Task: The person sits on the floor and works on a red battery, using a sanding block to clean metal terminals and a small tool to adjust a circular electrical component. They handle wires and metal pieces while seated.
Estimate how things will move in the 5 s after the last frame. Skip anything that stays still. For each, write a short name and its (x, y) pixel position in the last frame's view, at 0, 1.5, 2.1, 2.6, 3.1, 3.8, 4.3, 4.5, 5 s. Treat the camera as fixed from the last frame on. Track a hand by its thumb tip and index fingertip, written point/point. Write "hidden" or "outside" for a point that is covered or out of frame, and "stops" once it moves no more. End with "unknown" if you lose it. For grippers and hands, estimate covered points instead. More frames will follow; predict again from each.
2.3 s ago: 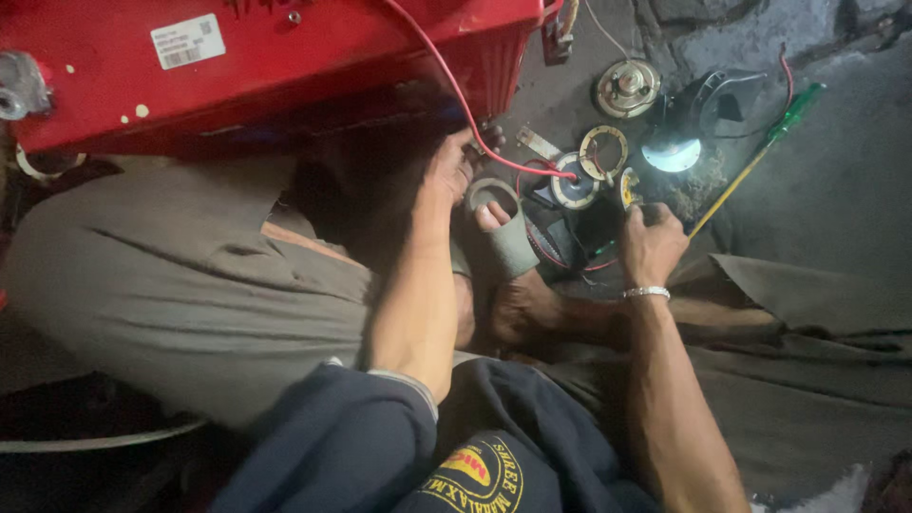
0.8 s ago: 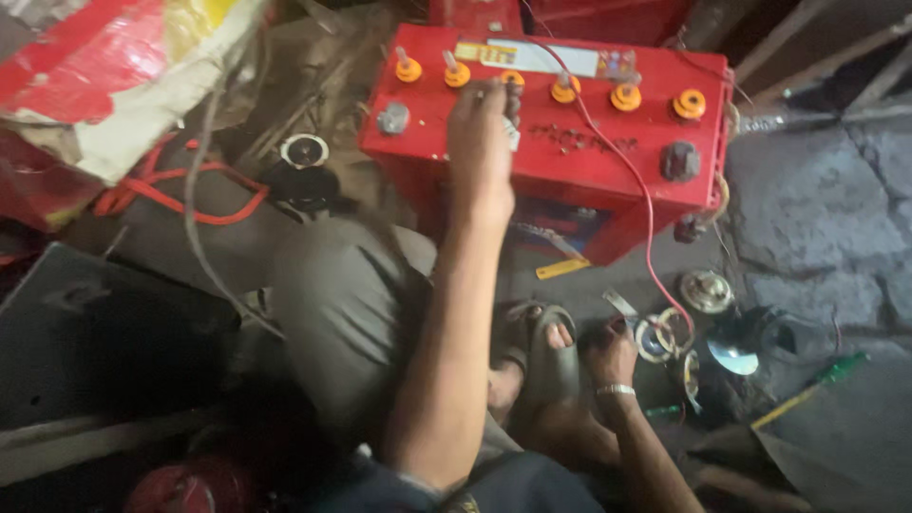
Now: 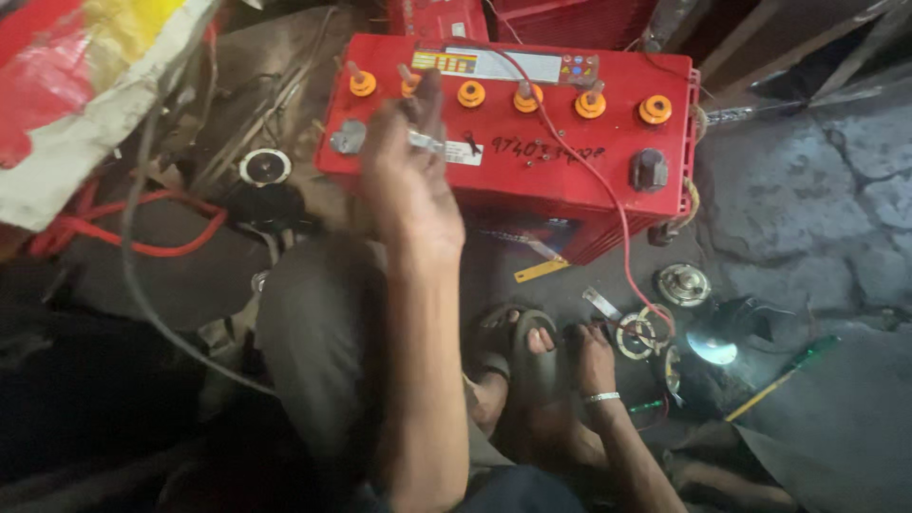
left hand: (386, 106)/(407, 106) (190, 152)/(216, 156) (191, 151)/(220, 153) (202, 155)/(226, 149) (197, 154)/(220, 158) stops
right hand: (570, 340)/(569, 334) (490, 144)/(489, 106) (469, 130)/(457, 112) (374, 139)/(355, 128) (405, 133)/(389, 122) (460, 124)/(450, 109) (476, 125)/(468, 103) stops

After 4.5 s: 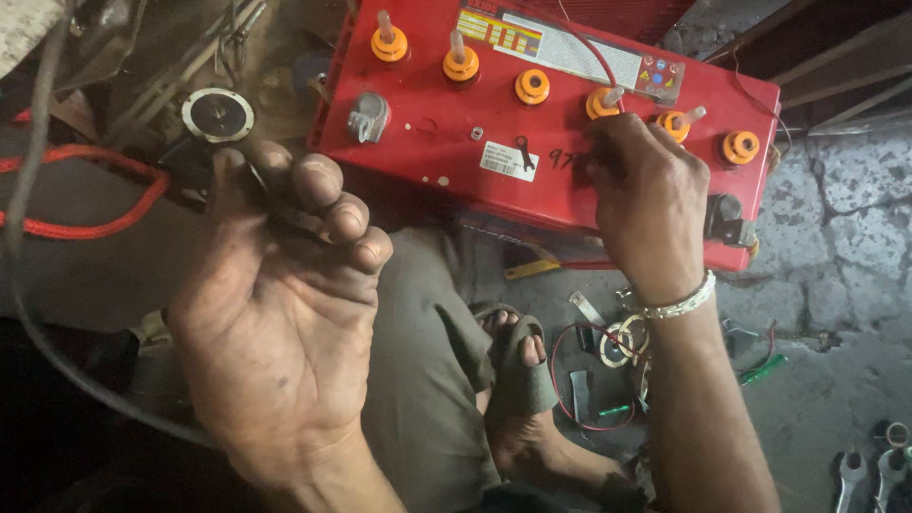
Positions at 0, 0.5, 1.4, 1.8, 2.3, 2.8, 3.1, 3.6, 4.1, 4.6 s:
dark rectangular sanding block: (580, 395) (580, 395) (580, 395) (580, 395) (580, 395) (580, 395) (580, 395) (573, 361) (567, 332) (561, 307)
bent metal contact strip: hidden hidden hidden hidden (693, 336) (712, 340) (712, 332) (704, 313) (697, 293) (689, 272)
flat metal strip with hole: (299, 221) (303, 221) (306, 227) (542, 272) (755, 312) (751, 324) (743, 319) hidden hidden hidden
left hand: (225, 178)/(276, 201) (221, 174)/(276, 197) (224, 181)/(275, 196) (466, 182)/(523, 208) (733, 293)/(748, 307) (731, 292)/(753, 318) (727, 281)/(751, 312) (528, 232)/(552, 240) (572, 244)/(579, 225) (710, 265)/(717, 253)
right hand: (599, 161)/(594, 127) (597, 157)/(595, 126) (580, 156)/(581, 124) (693, 253)/(692, 233) (766, 354)/(811, 327) (748, 354)/(791, 332) (741, 350)/(786, 331) (653, 329)/(659, 327) (572, 306)/(575, 293) (550, 311)/(558, 296)

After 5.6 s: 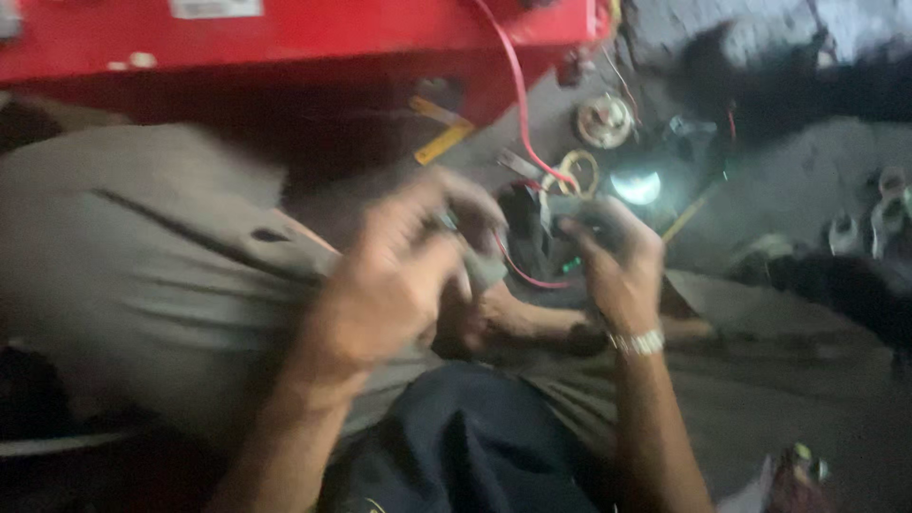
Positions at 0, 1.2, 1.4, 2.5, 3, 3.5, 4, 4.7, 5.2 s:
dark rectangular sanding block: (530, 221) (479, 321) (452, 281) (398, 74) stops
bent metal contact strip: (450, 225) (465, 315) (467, 327) (478, 97) (454, 84) (441, 94) (425, 103) (428, 105) (420, 100)
left hand: (461, 245)/(492, 240) (502, 352)/(494, 295) (471, 301)/(477, 256) (431, 85)/(435, 18) (413, 101)/(436, 33) (415, 96)/(434, 34) (417, 96)/(433, 33) (412, 98)/(432, 45) (413, 103)/(430, 47)
right hand: (570, 232)/(574, 220) (491, 300)/(444, 264) (489, 288)/(464, 255) (490, 116)/(496, 97) (457, 104)/(459, 83) (455, 109)/(454, 82) (451, 113)/(443, 80) (447, 123)/(443, 93) (447, 116)/(436, 86)

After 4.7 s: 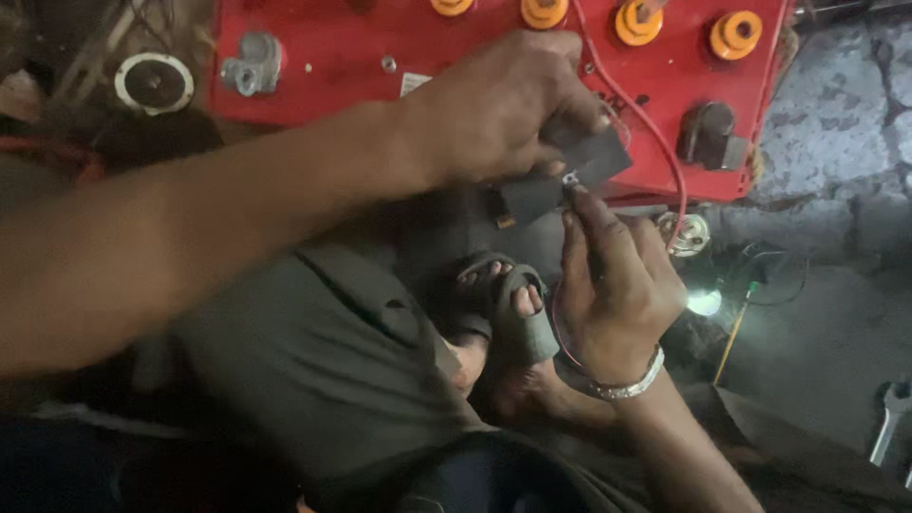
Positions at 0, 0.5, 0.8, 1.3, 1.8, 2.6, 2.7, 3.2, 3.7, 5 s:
bent metal contact strip: (576, 191) (574, 189) (610, 171) (615, 170) (602, 176) (576, 199) (585, 196) (595, 195) (598, 208) (601, 211)
left hand: (554, 174)/(591, 133) (553, 178)/(588, 133) (551, 183)/(569, 142) (556, 179)/(592, 137) (562, 177)/(599, 127) (556, 175)/(596, 133) (554, 178)/(592, 130) (554, 179)/(592, 134) (554, 174)/(595, 130) (555, 171)/(592, 123)
right hand: (589, 211)/(597, 186) (596, 208)/(597, 183) (609, 202)/(616, 178) (608, 210)/(610, 184) (594, 214)/(597, 189) (590, 217)/(595, 198) (593, 219)/(598, 201) (603, 205)/(627, 200) (595, 218)/(613, 205) (606, 228)/(621, 214)

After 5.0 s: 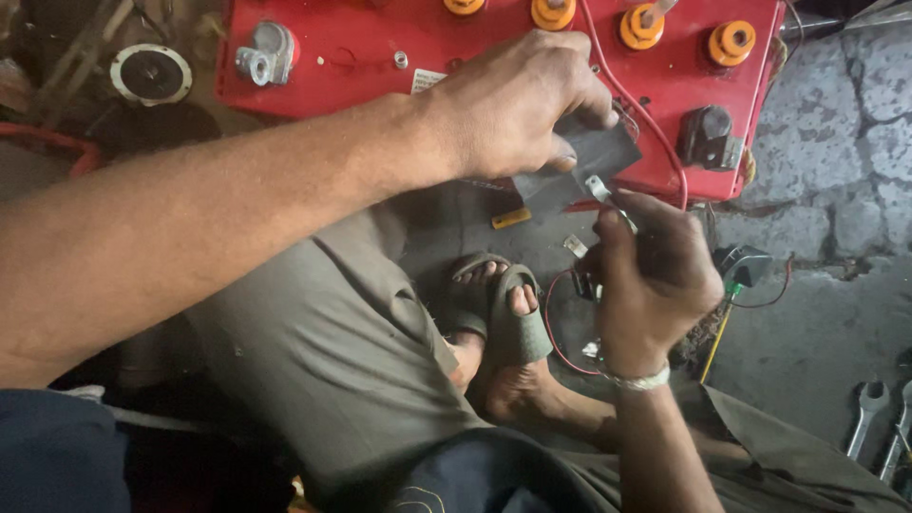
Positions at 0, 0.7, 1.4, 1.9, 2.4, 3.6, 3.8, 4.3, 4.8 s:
dark rectangular sanding block: (576, 168) (498, 168) (491, 169) (564, 181) (585, 169) stops
bent metal contact strip: (608, 201) (580, 181) (551, 160) hidden hidden (620, 170) (623, 168) (620, 170) (634, 163)
left hand: (563, 163)/(601, 118) (499, 166)/(532, 116) (493, 163)/(525, 119) (559, 178)/(595, 137) (576, 170)/(617, 127) (577, 165)/(616, 120) stops
right hand: (613, 216)/(627, 204) (574, 229)/(570, 205) (555, 186)/(561, 165) (615, 198)/(621, 173) (640, 178)/(641, 160) (626, 183)/(648, 180) (626, 181)/(641, 180) (628, 185)/(641, 190) (634, 171)/(641, 190)

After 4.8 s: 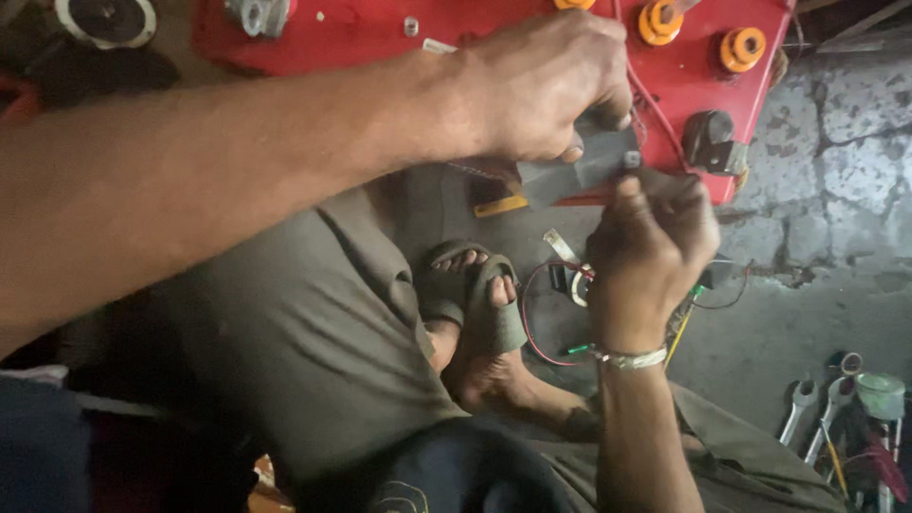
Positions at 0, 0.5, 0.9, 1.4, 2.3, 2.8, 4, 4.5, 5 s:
dark rectangular sanding block: (580, 161) (579, 165) (549, 143) (520, 143) (516, 151) (513, 149) (566, 181) (579, 173) (580, 168)
bent metal contact strip: (631, 165) (621, 172) (602, 163) (581, 153) (572, 162) (564, 159) (611, 182) (615, 179) (603, 176)
left hand: (571, 152)/(616, 119) (571, 156)/(610, 127) (549, 137)/(613, 100) (521, 155)/(566, 119) (519, 154)/(555, 119) (518, 150)/(567, 117) (558, 181)/(610, 142) (567, 174)/(613, 133) (569, 169)/(612, 128)
right hand: (630, 174)/(634, 195) (620, 186)/(625, 203) (577, 197)/(597, 187) (578, 191)/(583, 164) (559, 193)/(577, 174) (562, 183)/(572, 173) (602, 202)/(611, 202) (611, 198)/(623, 199) (605, 195)/(619, 198)

